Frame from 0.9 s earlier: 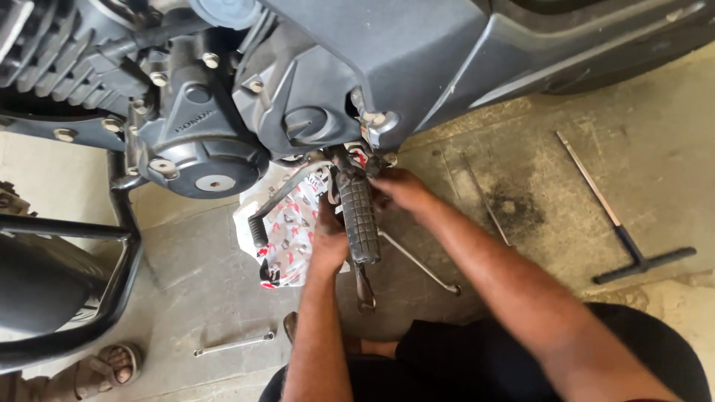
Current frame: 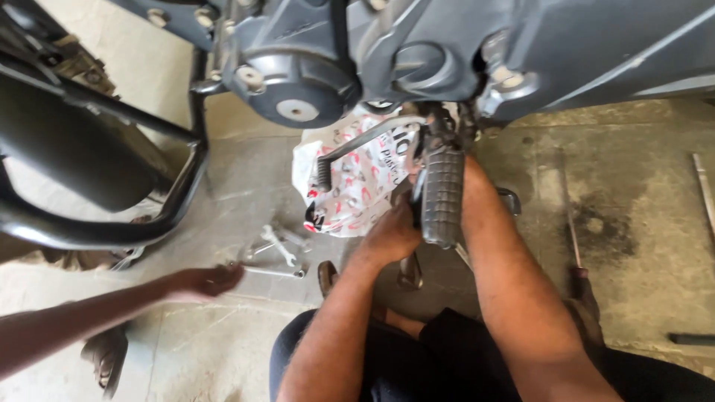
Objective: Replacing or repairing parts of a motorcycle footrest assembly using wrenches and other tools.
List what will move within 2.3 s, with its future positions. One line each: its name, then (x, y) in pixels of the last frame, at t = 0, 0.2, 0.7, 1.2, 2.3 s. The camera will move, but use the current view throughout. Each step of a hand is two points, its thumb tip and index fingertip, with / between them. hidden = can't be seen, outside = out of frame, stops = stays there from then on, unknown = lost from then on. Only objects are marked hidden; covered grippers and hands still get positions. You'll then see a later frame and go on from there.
left hand: (428, 224)/(407, 191) (431, 222)/(414, 196) (407, 228)/(398, 205) (405, 238)/(395, 231) (405, 239)/(392, 235)
right hand: (426, 139)/(408, 145) (415, 137)/(398, 144) (425, 133)/(408, 142) (401, 141)/(382, 146) (415, 153)/(397, 143)

